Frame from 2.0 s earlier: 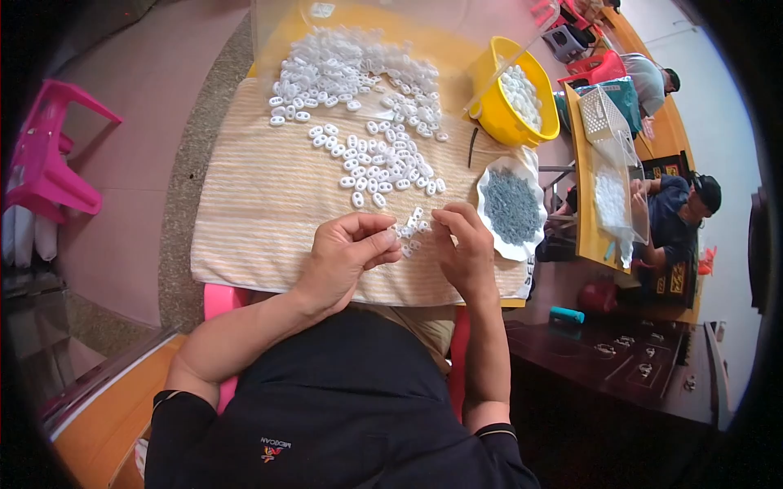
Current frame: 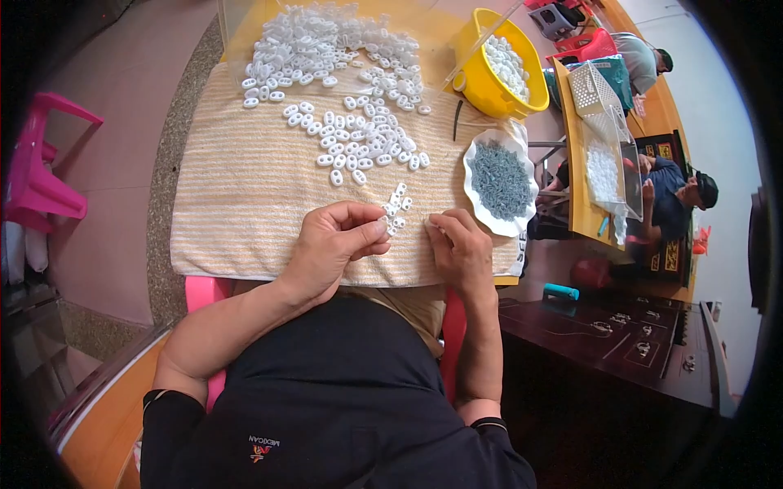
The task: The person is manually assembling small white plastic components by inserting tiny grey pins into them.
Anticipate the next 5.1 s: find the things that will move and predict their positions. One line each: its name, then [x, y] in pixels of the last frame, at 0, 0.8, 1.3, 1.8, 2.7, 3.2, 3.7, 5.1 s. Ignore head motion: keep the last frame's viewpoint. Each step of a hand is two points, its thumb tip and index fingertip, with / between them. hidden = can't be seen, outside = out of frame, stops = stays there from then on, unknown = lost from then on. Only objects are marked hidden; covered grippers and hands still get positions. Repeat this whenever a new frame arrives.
white oval two-hole plastic shell: hidden [411, 228] [406, 232] [406, 232] [402, 236] stops
left hand: [380, 225]/[384, 216] [381, 232]/[387, 224] [383, 234]/[386, 225] [383, 236]/[387, 228] [386, 238]/[389, 230] [386, 238]/[390, 230] [389, 241]/[393, 233] [394, 243]/[390, 242]
right hand: [435, 228]/[437, 220] [414, 239]/[413, 216] [409, 240]/[402, 219] [409, 242]/[403, 220] [406, 244]/[398, 225] [402, 247]/[395, 225] [405, 247]/[397, 226] [402, 252]/[392, 235]

